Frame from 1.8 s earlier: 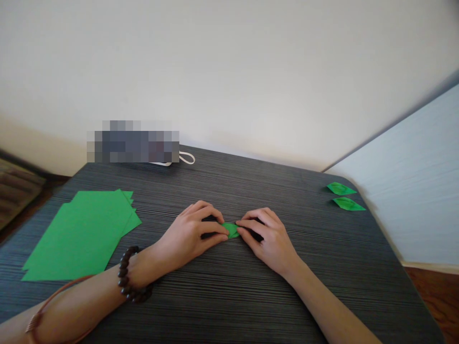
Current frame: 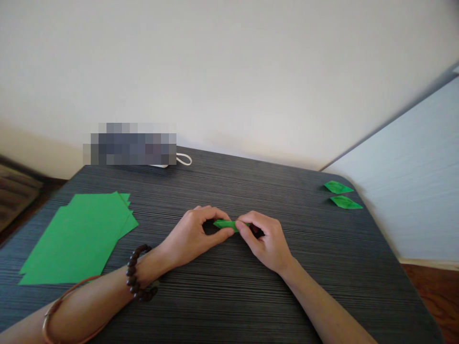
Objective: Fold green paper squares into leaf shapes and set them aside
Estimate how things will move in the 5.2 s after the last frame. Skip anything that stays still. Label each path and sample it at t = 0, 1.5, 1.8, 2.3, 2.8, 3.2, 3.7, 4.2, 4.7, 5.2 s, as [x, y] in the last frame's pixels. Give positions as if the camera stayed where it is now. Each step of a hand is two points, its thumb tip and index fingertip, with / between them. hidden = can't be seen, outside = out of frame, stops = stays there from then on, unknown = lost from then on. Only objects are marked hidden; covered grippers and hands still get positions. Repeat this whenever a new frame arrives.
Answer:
left hand: [230, 229]/[231, 225] [230, 226]/[232, 228] [228, 210]/[227, 212] [229, 212]/[231, 217] [231, 220]/[233, 216] [230, 220]/[234, 212] [228, 221]/[235, 213] [222, 224]/[213, 233] [221, 226]/[213, 234] [222, 228]/[214, 236]
right hand: [239, 226]/[236, 232] [240, 225]/[238, 234] [243, 225]/[237, 221] [236, 234]/[231, 223] [237, 229]/[233, 223] [236, 227]/[233, 217] [237, 224]/[235, 221] [233, 227]/[237, 232] [233, 228]/[241, 237] [235, 229]/[245, 241]

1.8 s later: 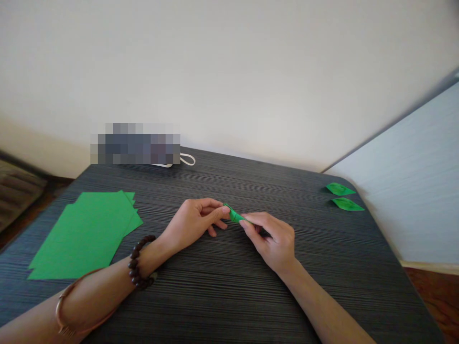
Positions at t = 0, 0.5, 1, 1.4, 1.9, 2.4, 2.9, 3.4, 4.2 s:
folded green paper leaf: [235, 216] [232, 217] [234, 223] [234, 223] [235, 224] [230, 223] [232, 227] stops
left hand: [231, 210]/[230, 212] [232, 212]/[234, 216] [234, 219]/[236, 215] [233, 220]/[236, 211] [231, 221]/[237, 212] [224, 224]/[216, 232] [223, 225]/[216, 233] [225, 228]/[216, 235] [224, 224]/[215, 228]
right hand: [245, 225]/[240, 221] [238, 233]/[234, 222] [239, 228]/[236, 222] [238, 227]/[236, 217] [239, 224]/[237, 221] [236, 227]/[239, 231] [235, 227]/[243, 236] [237, 228]/[247, 241] [240, 228]/[243, 239]

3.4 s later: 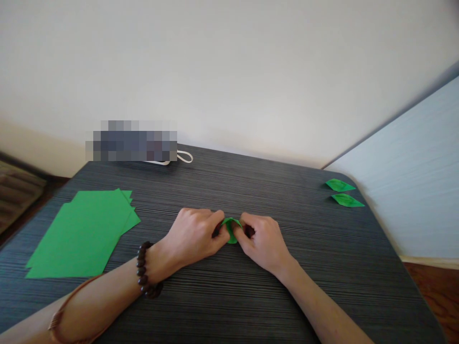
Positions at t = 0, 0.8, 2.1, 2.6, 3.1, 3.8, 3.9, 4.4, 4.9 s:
folded green paper leaf: [231, 228] [230, 226] [231, 218] [225, 222] [229, 218] [227, 218] [229, 219] [230, 226] [229, 226]
left hand: [223, 225]/[215, 232] [223, 221]/[214, 226] [231, 217]/[231, 220] [225, 217]/[224, 223] [229, 219]/[229, 224] [229, 220]/[230, 227] [230, 222]/[231, 229] [232, 224]/[229, 234] [233, 231]/[227, 234]
right hand: [236, 226]/[246, 238] [238, 225]/[241, 236] [240, 218]/[237, 213] [232, 227]/[234, 223] [238, 223]/[234, 216] [236, 224]/[232, 219] [234, 224]/[235, 212] [235, 220]/[236, 227] [235, 220]/[235, 228]

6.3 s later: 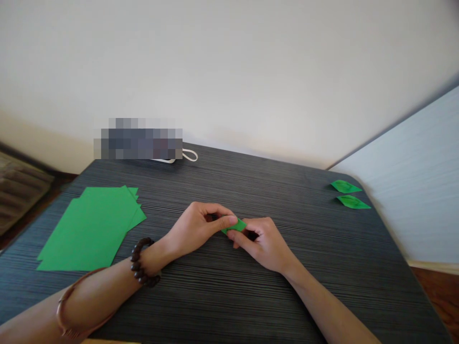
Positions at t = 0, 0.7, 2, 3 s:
left hand: [237, 220]/[238, 222] [238, 221]/[239, 227] [233, 213]/[235, 211] [234, 216]/[236, 220]
right hand: [231, 233]/[235, 246] [228, 238]/[230, 250] [241, 223]/[237, 234] [240, 218]/[238, 222]

